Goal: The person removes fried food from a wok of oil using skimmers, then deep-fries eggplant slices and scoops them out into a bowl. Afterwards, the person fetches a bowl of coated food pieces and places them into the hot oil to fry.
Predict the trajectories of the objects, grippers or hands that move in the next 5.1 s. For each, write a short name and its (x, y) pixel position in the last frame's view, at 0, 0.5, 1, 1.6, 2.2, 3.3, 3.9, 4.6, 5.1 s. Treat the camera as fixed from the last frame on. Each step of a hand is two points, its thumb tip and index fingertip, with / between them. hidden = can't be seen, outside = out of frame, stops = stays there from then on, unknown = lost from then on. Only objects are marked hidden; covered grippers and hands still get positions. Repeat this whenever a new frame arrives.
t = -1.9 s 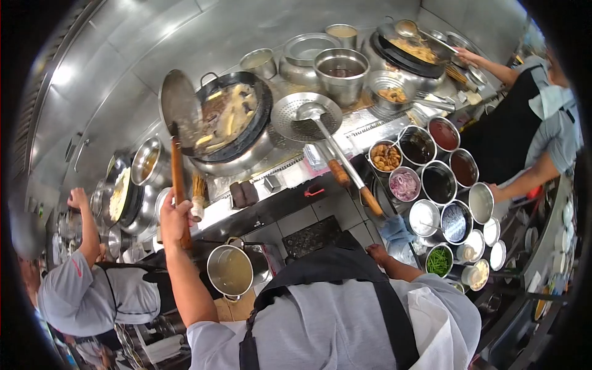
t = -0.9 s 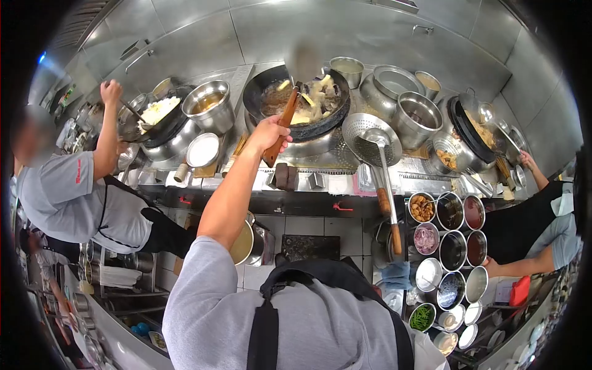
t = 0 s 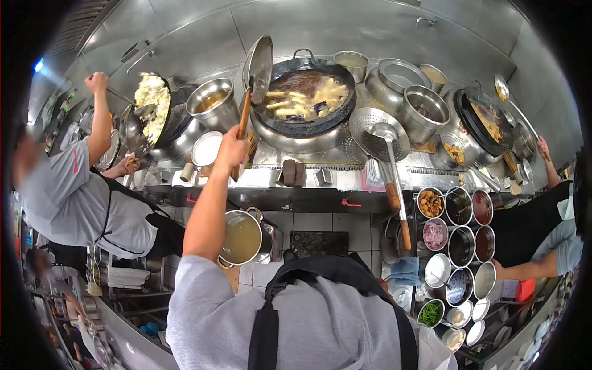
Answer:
wooden-handled mesh skimmer: (255, 80) (299, 78) (338, 63) (247, 71) (237, 81) (305, 99) (296, 87) (276, 82) (342, 85)
long steel ladle: (395, 169) (395, 169) (395, 169) (403, 137) (314, 69) (359, 95) (380, 45) (326, 73) (401, 122)
batch of eggplant slices: (305, 100) (317, 98) (323, 97) (318, 96) (318, 96) (313, 92) (303, 85) (291, 72) (347, 71)
left hand: (248, 143)/(247, 127) (290, 131)/(292, 123) (298, 147)/(299, 123) (232, 142)/(232, 123) (230, 130)/(234, 121) (314, 128)/(316, 129) (305, 116)/(307, 120) (276, 133)/(275, 124) (321, 160)/(321, 137)
right hand: (371, 277)/(368, 278) (373, 281)/(371, 284) (378, 273)/(376, 274) (403, 212)/(403, 201) (326, 78)/(326, 75) (381, 152)/(385, 133) (391, 124)/(400, 99) (323, 98)/(326, 92) (395, 158)/(400, 152)

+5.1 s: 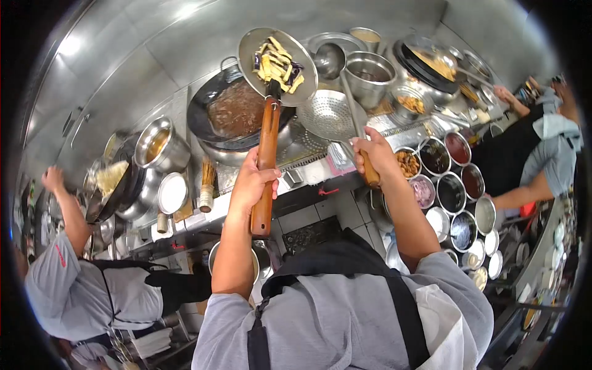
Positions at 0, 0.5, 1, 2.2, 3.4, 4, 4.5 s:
wooden-handled mesh skimmer: (274, 85) (299, 83) (232, 91) (193, 101) (238, 91) (180, 89) (221, 103)
long steel ladle: (349, 97) (362, 137) (358, 144) stops
batch of eggplant slices: (277, 65) (338, 122) stops
left hand: (280, 172)/(272, 147) (299, 173)/(292, 151) (237, 173)/(233, 158) (203, 184)/(196, 171) (240, 146)/(240, 135) (184, 157)/(176, 136) (215, 151)/(217, 143)
right hand: (355, 140)/(359, 129) (384, 186)/(387, 166) (347, 210)/(348, 206) (334, 206)/(337, 204) (376, 249)/(376, 253) (373, 242)/(373, 244) (371, 248)/(371, 251)

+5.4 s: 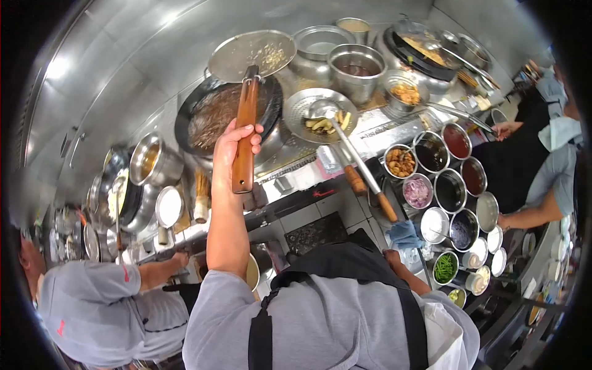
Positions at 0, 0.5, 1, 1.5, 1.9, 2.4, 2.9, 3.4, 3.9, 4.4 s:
wooden-handled mesh skimmer: (252, 67) (360, 61) (325, 39) (282, 34) (346, 58) (360, 60) stops
long steel ladle: (349, 146) (349, 146) (349, 146) (349, 146) (349, 146) (348, 143) (395, 110) (292, 229) (248, 369) outside
perforated steel skimmer: (320, 118) (320, 118) (320, 118) (320, 118) (320, 118) (320, 118) (323, 110) (217, 222) outside outside
batch of eggplant slices: (327, 123) (327, 123) (327, 123) (327, 123) (327, 123) (327, 123) (331, 109) (224, 208) outside outside
left hand: (251, 127)/(252, 114) (366, 104)/(367, 101) (333, 83)/(330, 77) (297, 80)/(296, 76) (369, 100)/(369, 98) (339, 155)/(340, 155) (342, 177)/(336, 170) (284, 324)/(269, 299) outside outside
right hand: (380, 250)/(380, 252) (394, 264)/(394, 267) (382, 256)/(385, 257) (386, 265)/(387, 264) (390, 234)/(387, 239) (368, 188)/(370, 175) (401, 187)/(401, 173) (338, 264)/(326, 259) outside outside

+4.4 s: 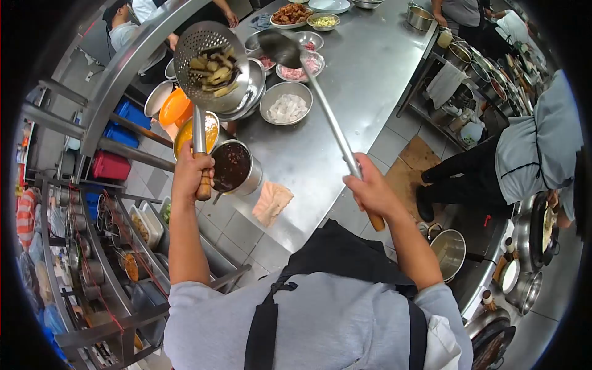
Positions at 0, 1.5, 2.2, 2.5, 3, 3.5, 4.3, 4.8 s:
long steel ladle: (323, 104) outside outside outside outside outside stops
perforated steel skimmer: (211, 68) (467, 361) outside outside outside stops
batch of eggplant slices: (214, 72) hidden hidden hidden hidden (238, 92) stops
left hand: (212, 160)/(202, 141) (430, 360)/(445, 354) outside outside outside/(420, 362) (340, 225)/(338, 220) (362, 227)/(358, 227) (285, 120)/(284, 119)
right hand: (346, 179)/(345, 163) outside outside outside outside (450, 321)/(457, 318) (441, 280)/(445, 279) (459, 303)/(463, 302)

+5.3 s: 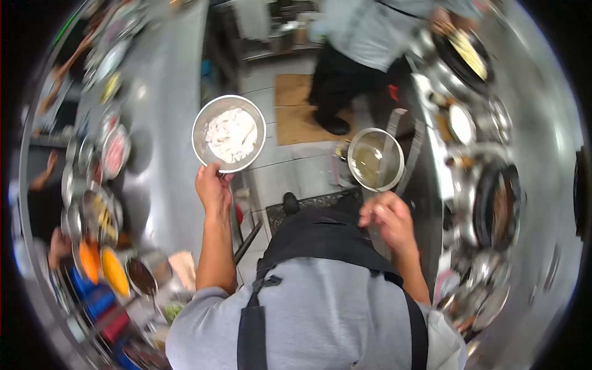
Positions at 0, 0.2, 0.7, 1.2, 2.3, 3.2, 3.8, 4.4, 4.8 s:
steel bowl of white coated food: (228, 134) (316, 131) (425, 219) (438, 264) (506, 220) (503, 233) (514, 228) (508, 228) (502, 243)
metal tongs: (400, 157) (391, 195) (433, 263) (413, 299) (515, 253) (529, 230) (525, 247) (540, 267) (540, 266)
white coated food strip: hidden hidden hidden hidden hidden hidden (514, 222) (528, 239) (527, 241)
left hand: (218, 163)/(217, 159) (288, 152)/(291, 146) (396, 225)/(402, 219) (417, 265)/(423, 258) (488, 214)/(485, 216) (491, 229)/(489, 230) (499, 218)/(496, 219) (497, 219)/(495, 220) (491, 234)/(490, 235)
right hand: (378, 208)/(381, 211) (387, 220)/(384, 219) (409, 290)/(420, 281) (410, 310)/(412, 299) (514, 281)/(524, 277) (525, 242)/(528, 243) (523, 271)/(530, 268) (539, 288)/(544, 282) (539, 278)/(542, 276)

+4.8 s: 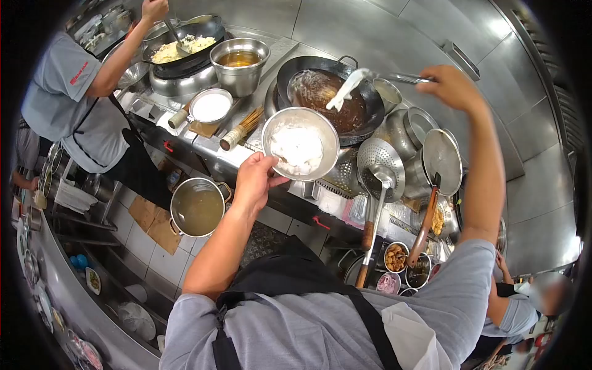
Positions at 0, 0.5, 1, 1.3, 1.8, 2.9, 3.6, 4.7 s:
steel bowl of white coated food: (300, 143) (255, 131) (268, 120) (284, 120) (278, 133) (275, 121) (272, 127) (265, 108)
metal tongs: (402, 79) (345, 66) (290, 97) (291, 116) (357, 100) (323, 98) (373, 89) (334, 107)
white coated food strip: (346, 90) (323, 91) (323, 91) (323, 91) (323, 91) (323, 91) (323, 91) hidden
white coated food strip: hidden hidden hidden hidden (329, 103) (342, 109) (342, 109) hidden
left hand: (276, 157)/(277, 158) (239, 153)/(238, 156) (253, 142)/(250, 149) (267, 140)/(265, 144) (261, 153)/(260, 151) (261, 142)/(256, 152) (256, 146)/(253, 153) (249, 128)/(247, 133)
right hand: (421, 87)/(426, 79) (363, 82)/(375, 69) (335, 117)/(348, 99) (325, 131)/(332, 116) (369, 108)/(377, 101) (362, 121)/(372, 103) (393, 102)/(399, 95) (381, 123)/(381, 104)

